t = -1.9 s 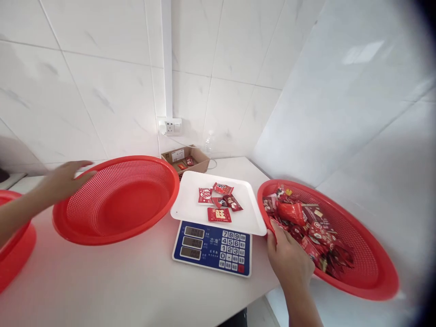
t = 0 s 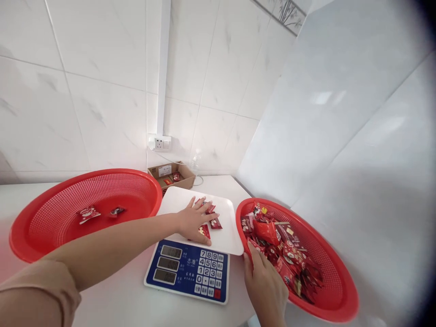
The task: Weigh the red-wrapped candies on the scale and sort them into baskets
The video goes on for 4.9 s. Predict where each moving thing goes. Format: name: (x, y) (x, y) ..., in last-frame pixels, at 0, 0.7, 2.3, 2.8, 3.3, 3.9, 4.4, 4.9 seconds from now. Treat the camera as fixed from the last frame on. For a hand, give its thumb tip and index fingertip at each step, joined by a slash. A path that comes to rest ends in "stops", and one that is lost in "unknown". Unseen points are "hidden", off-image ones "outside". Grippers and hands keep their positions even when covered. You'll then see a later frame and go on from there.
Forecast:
dark red candy packet: (215, 222) (215, 219) hidden (122, 215) stops
red polka-dot candy packet: hidden hidden hidden hidden hidden (174, 222) (203, 210) (189, 211)
red candy packet with white lettering: hidden hidden hidden hidden hidden hidden (149, 206) (164, 215)
red candy packet with white lettering: hidden hidden hidden hidden hidden hidden (156, 220) (161, 245)
red candy packet with white label: hidden hidden hidden hidden hidden (170, 242) (146, 228) (149, 249)
left hand: (210, 247)/(218, 216) (212, 222)/(209, 215) (171, 240)/(178, 215) (170, 237)/(175, 219) (176, 239)/(182, 225) (173, 219)/(175, 211) (161, 205)/(158, 200) (169, 224)/(175, 204)
right hand: (247, 254)/(249, 244) (247, 254)/(248, 244) (262, 251)/(256, 242) (250, 235)/(253, 236) (422, 270)/(384, 240) (174, 226)/(175, 220) (198, 213)/(204, 207) (195, 212)/(194, 208)

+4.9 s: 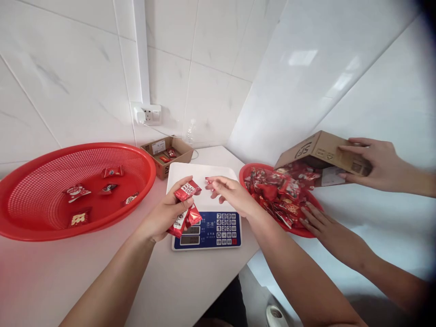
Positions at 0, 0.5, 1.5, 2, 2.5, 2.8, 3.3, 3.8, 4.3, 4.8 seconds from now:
red candy packet with white lettering: (187, 190) (197, 192) (200, 185) stops
red candy packet with white lettering: (194, 216) (196, 218) (177, 194) (200, 206) (216, 196) (219, 196) stops
red candy packet with white label: (180, 223) (184, 224) (166, 201) (182, 211) (174, 205) (168, 201) (170, 198) (192, 207) (206, 196) (206, 195)
left hand: (195, 197)/(192, 178) (197, 195)/(197, 198) (173, 180)/(176, 179) (190, 197)/(187, 185) (181, 190)/(179, 178) (175, 186)/(173, 175) (168, 185)/(170, 174) (191, 194)/(191, 185) (175, 181)/(173, 175) (171, 178)/(169, 173)
right hand: (212, 182)/(207, 179) (203, 192)/(206, 192) (203, 187)/(201, 177) (208, 205)/(203, 195) (221, 198)/(219, 194) (225, 199)/(220, 195) (227, 198)/(223, 190) (198, 218)/(196, 204) (213, 199)/(205, 193) (220, 193)/(213, 188)

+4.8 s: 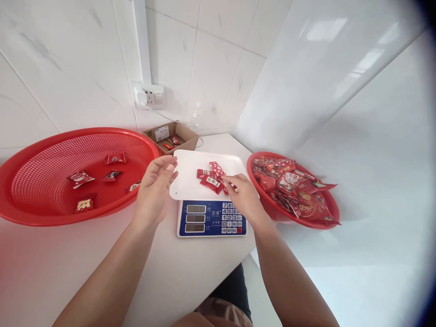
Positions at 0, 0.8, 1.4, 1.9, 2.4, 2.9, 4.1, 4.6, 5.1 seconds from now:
left hand: (175, 164)/(173, 160) (174, 164)/(171, 159) (173, 162)/(170, 157) (176, 161)/(171, 157) (171, 159)/(168, 156) (169, 159)/(167, 156) (163, 158)/(161, 155) (165, 159)/(162, 155) (170, 160)/(166, 157)
right hand: (227, 182)/(219, 177) (216, 187)/(209, 183) (203, 176)/(197, 175) (205, 176)/(199, 172) (257, 159)/(251, 154) unknown

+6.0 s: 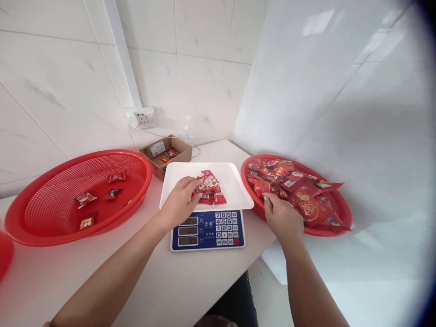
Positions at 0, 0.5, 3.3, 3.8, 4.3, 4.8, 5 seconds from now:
red perforated plastic basket: (81, 196) (81, 196) hidden hidden (84, 226) (73, 224) (73, 224)

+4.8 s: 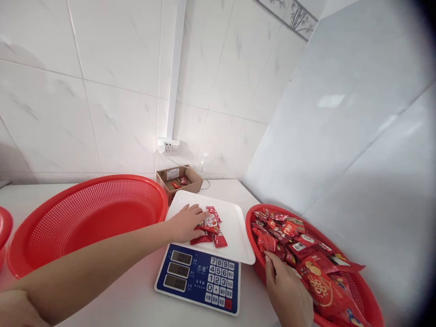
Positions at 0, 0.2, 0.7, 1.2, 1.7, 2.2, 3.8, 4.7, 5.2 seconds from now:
red candy packet with white lettering: (193, 216) (193, 216) (193, 216) (190, 214) (187, 212) hidden (113, 217) stops
red candy packet with white label: (200, 239) (200, 239) (200, 239) (206, 228) hidden hidden hidden hidden hidden
large red and white candy packet: (209, 223) (205, 218) (158, 213) (115, 207) stops
left hand: (205, 235)/(211, 216) (196, 222)/(204, 213) (166, 213)/(171, 196) (204, 230)/(210, 221) (184, 217)/(183, 211) (190, 223)/(196, 204) (133, 240)/(148, 227) (172, 238)/(181, 218) (170, 235)/(179, 218)
right hand: (270, 260)/(266, 254) (270, 260)/(267, 254) (269, 260)/(266, 254) (269, 260)/(266, 254) (270, 260)/(267, 254) (269, 260)/(266, 253) (270, 259)/(266, 253) (282, 231)/(281, 223) (276, 229)/(261, 212)

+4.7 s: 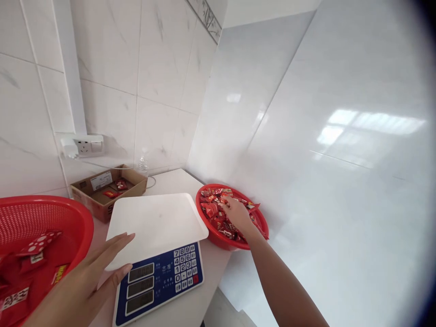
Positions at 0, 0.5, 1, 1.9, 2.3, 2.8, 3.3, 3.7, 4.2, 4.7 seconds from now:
red candy packet with gold print: hidden hidden hidden (160, 219) (130, 240) (130, 240) (130, 240) (135, 225) (146, 224) (146, 224)
small orange-red candy: hidden hidden hidden (173, 215) (153, 227) (153, 227) (153, 227) hidden hidden hidden
orange-topped candy packet: hidden hidden hidden (168, 198) (163, 202) (159, 215) stops
dark red candy packet with white logo: hidden hidden hidden (174, 201) (168, 209) (176, 227) (180, 221) (180, 221) (175, 228) hidden
left hand: (123, 264)/(130, 234) (120, 261)/(128, 235) (121, 265)/(129, 237) (118, 260)/(127, 235) (115, 260)/(125, 235) (114, 261)/(125, 236) stops
right hand: (223, 203)/(220, 197) (218, 203)/(206, 194) unknown

